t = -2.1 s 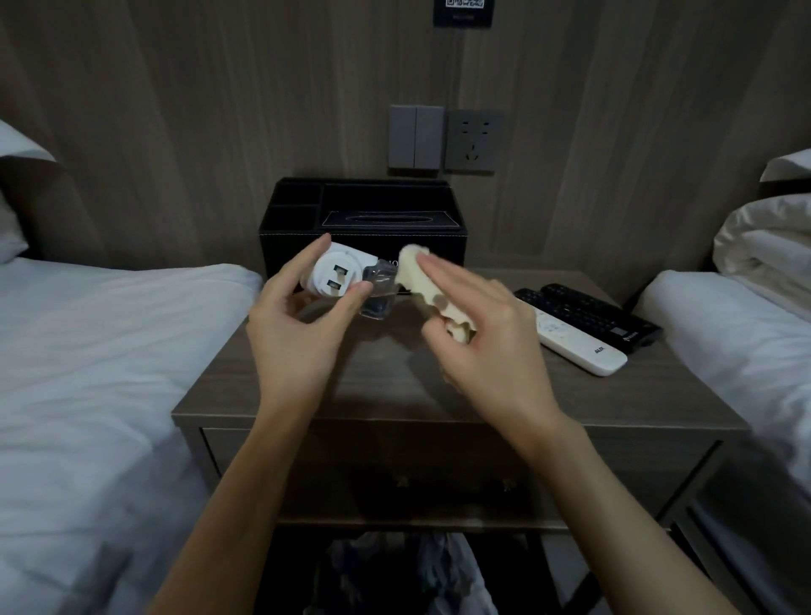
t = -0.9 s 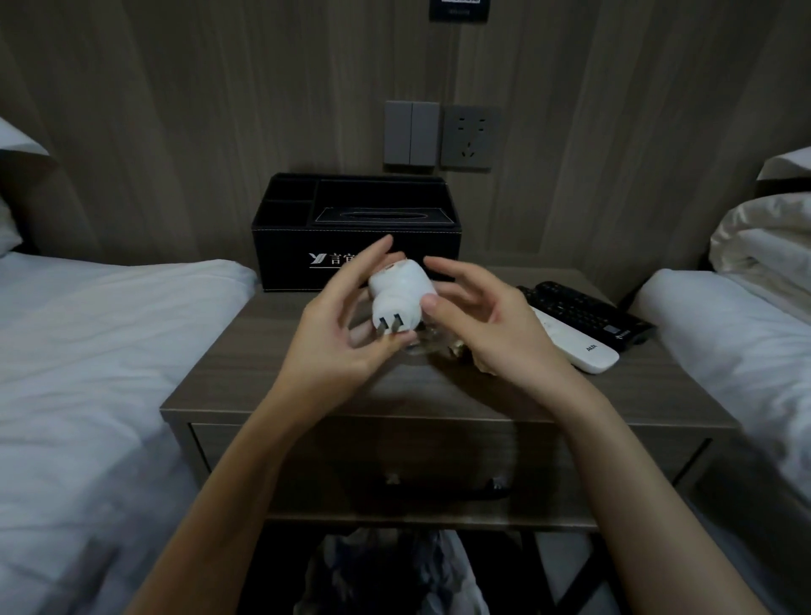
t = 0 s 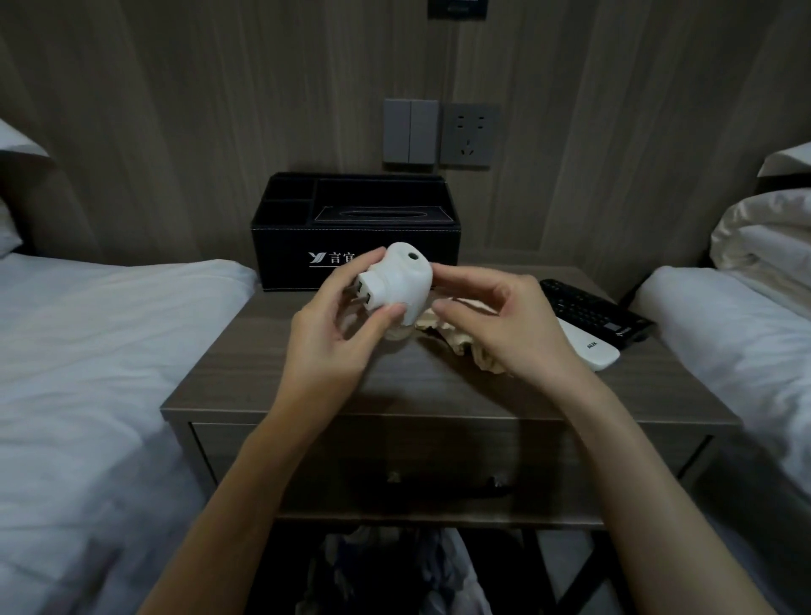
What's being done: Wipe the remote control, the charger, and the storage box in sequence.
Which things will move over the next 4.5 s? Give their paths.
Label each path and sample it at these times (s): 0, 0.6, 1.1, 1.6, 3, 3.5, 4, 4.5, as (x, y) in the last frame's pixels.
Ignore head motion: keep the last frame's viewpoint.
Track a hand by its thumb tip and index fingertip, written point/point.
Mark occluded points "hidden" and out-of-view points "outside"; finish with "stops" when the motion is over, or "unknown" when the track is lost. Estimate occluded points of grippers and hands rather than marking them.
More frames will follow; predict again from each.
white plug-in device with clear bottle: (399, 283) (390, 304) (393, 319) (391, 320) (391, 316) (386, 319) (386, 317) (388, 308)
cream spotted cloth: (456, 337) (461, 288) (433, 300) (438, 298) (437, 317) (421, 301) (424, 291) (464, 310)
left hand: (397, 310)/(386, 252) (389, 319)/(383, 272) (396, 326)/(389, 287) (396, 326)/(388, 286) (403, 324)/(391, 283) (399, 328)/(388, 285) (410, 329)/(401, 280) (394, 315)/(375, 278)
right hand: (436, 306)/(425, 262) (465, 296)/(451, 268) (439, 319)/(412, 276) (445, 331)/(419, 286) (443, 339)/(427, 289) (434, 323)/(411, 275) (414, 323)/(393, 279) (469, 315)/(432, 297)

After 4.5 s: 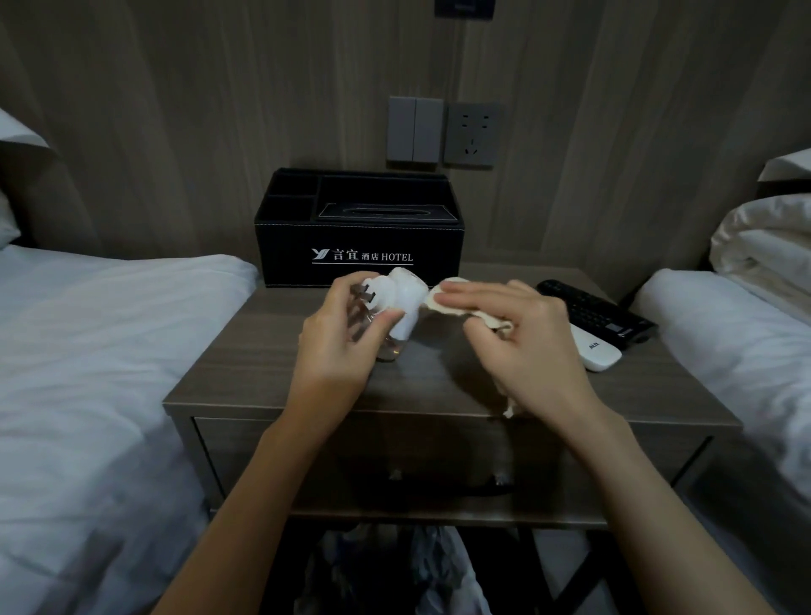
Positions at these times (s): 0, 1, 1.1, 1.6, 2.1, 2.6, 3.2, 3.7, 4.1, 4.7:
white plug-in device with clear bottle: (395, 304) (484, 245) (505, 224) (523, 218) (508, 243) (505, 237) stops
cream spotted cloth: (469, 308) (479, 349) (479, 349) (467, 326) (454, 327) (447, 327) (423, 327) (456, 260) (510, 233) (518, 201)
black leather hotel storage box: (360, 227) (360, 227) (360, 227) (360, 227) (360, 227) (360, 227) (360, 227) (360, 227) (360, 225) (357, 256)
left hand: (398, 312)/(380, 275) (456, 273)/(438, 237) (458, 279)/(439, 241) (468, 314)/(463, 285) (449, 314)/(450, 305) (434, 300)/(435, 287) (356, 289)/(352, 255) (402, 252)/(387, 202) (432, 237)/(413, 203) (443, 269)/(432, 221)
right hand: (474, 314)/(437, 295) (482, 266)/(485, 215) (496, 248)/(504, 202) (517, 230)/(526, 203) (504, 255)/(513, 231) (508, 229)/(513, 203) (390, 329)/(410, 288) (471, 271)/(461, 248) (519, 241)/(508, 210) (526, 209)/(512, 172)

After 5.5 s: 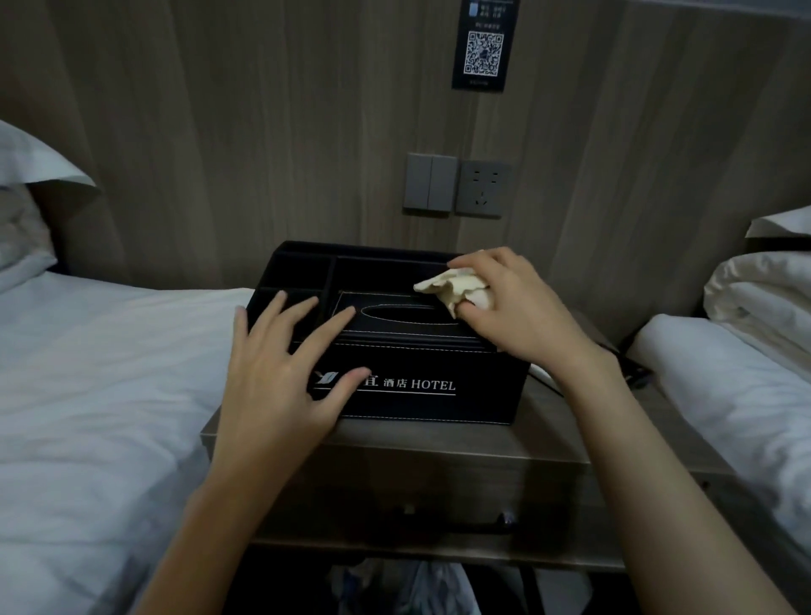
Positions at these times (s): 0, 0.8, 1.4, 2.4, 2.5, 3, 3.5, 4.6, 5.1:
cream spotted cloth: (455, 289) (453, 293) (467, 271) (422, 328) (431, 328) (384, 287) (360, 290) (365, 252) (290, 259)
left hand: (364, 364)/(347, 310) (361, 369)/(339, 304) (349, 369)/(316, 298) (338, 372)/(310, 311) (336, 372)/(310, 309) (334, 380)/(308, 299) (335, 379)/(306, 302) (305, 375)/(226, 283) (294, 379)/(247, 306)
right hand: (457, 301)/(446, 266) (462, 302)/(441, 299) (475, 287)/(460, 254) (436, 355)/(395, 335) (447, 320)/(425, 336) (392, 282)/(385, 306) (352, 310)/(338, 294) (380, 276)/(347, 244) (296, 272)/(275, 245)

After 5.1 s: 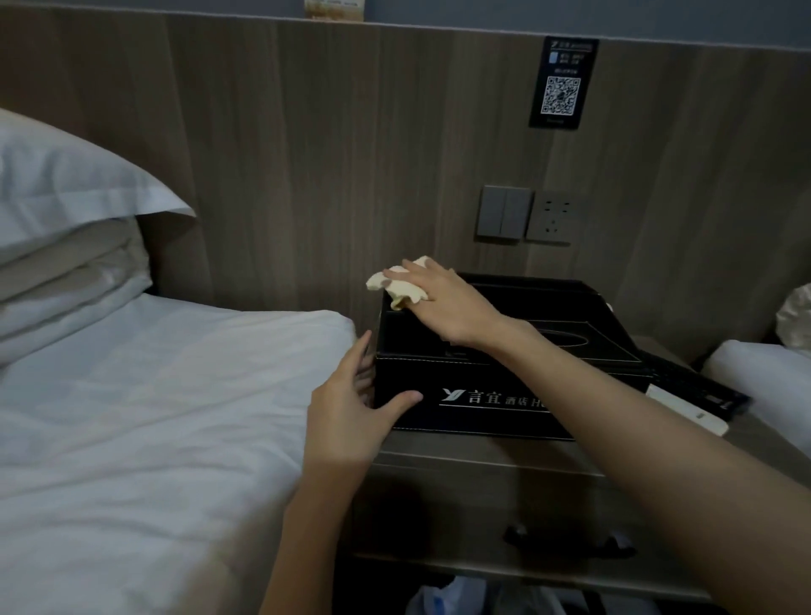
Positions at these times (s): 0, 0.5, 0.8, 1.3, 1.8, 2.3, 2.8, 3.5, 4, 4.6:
cream spotted cloth: (400, 284) (407, 340) (439, 348) (395, 279) (434, 279) (580, 285) (481, 296) (600, 289) (610, 327) (619, 366)
left hand: (419, 396)/(370, 328) (418, 395)/(378, 334) (424, 393)/(373, 321) (446, 381)/(389, 303) (462, 378)/(401, 310) (479, 371)/(397, 311) (495, 375)/(436, 329) (530, 387)/(512, 334) (523, 387)/(512, 334) (452, 384)/(427, 344)
right hand: (408, 297)/(385, 272) (438, 357)/(378, 326) (480, 366)/(413, 334) (411, 290)/(377, 255) (459, 284)/(421, 275) (599, 298)/(579, 292) (508, 308)/(457, 288) (613, 302)/(590, 263) (610, 336)/(581, 319) (616, 385)/(605, 335)

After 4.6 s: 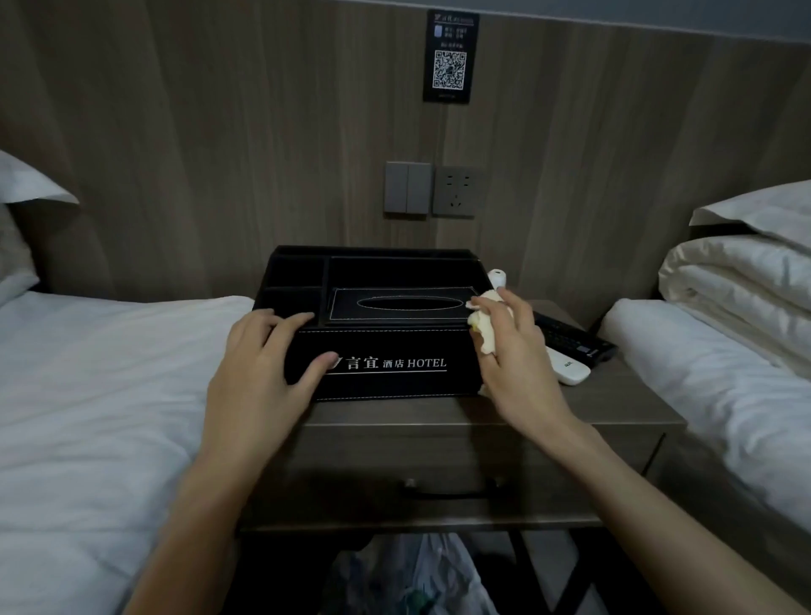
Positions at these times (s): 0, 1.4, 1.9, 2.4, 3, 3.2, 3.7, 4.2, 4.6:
cream spotted cloth: (485, 323) (471, 401) (435, 430) (397, 367) (395, 423) (347, 375) (357, 452) (309, 380) (292, 419)
black leather hotel storage box: (376, 323) (375, 344) stops
left hand: (329, 353)/(305, 317) (329, 377)/(315, 328) (324, 376)/(312, 328) (291, 376)/(267, 325) (263, 369)/(242, 323) (246, 369)/(233, 324) (229, 366)/(232, 330) (214, 376)/(221, 338) (213, 383)/(223, 340)
right hand: (483, 341)/(473, 296) (481, 427)/(481, 375) (447, 461)/(437, 429) (405, 379)/(393, 334) (408, 434)/(384, 393) (363, 388)/(343, 342) (369, 465)/(344, 426) (321, 398)/(298, 355) (306, 434)/(282, 396)

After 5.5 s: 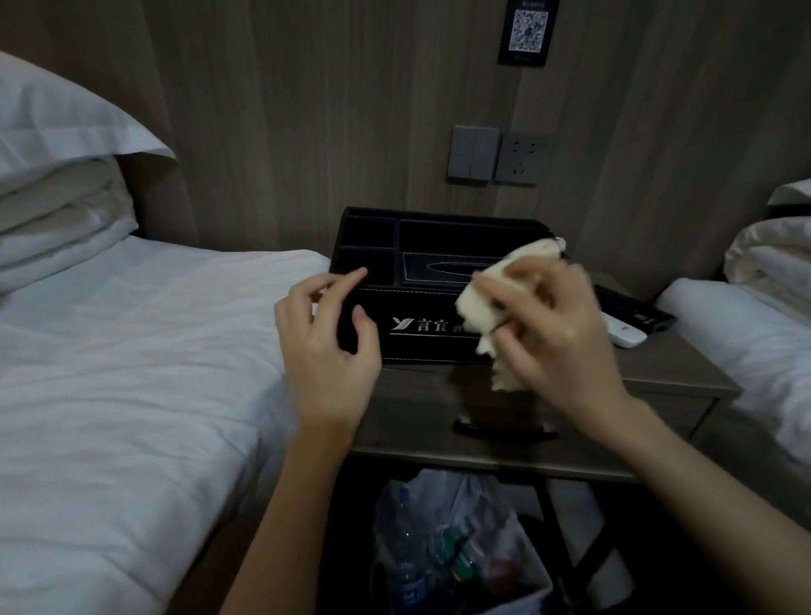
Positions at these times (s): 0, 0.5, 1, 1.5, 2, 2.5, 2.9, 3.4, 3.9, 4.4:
cream spotted cloth: (501, 302) (561, 311) (503, 332) (420, 338) (453, 327) (481, 335) (439, 334) (463, 295) (441, 363) (491, 272)
black leather hotel storage box: (446, 287) (449, 287) (429, 283) (437, 268) (440, 274) (441, 278) (429, 275) (417, 279) stops
left hand: (351, 311)/(355, 270) (458, 361)/(461, 306) (415, 323)/(402, 279) (368, 277)/(362, 257) (410, 303)/(425, 270) (436, 313)/(436, 276) (394, 307)/(404, 285) (370, 301)/(378, 279) stops
right hand: (506, 312)/(486, 270) (565, 286)/(528, 284) (512, 313)/(470, 290) (428, 316)/(393, 272) (456, 342)/(450, 307) (495, 351)/(478, 326) (452, 346)/(440, 319) (476, 312)/(459, 285) (440, 390)/(422, 380) (490, 304)/(482, 279)

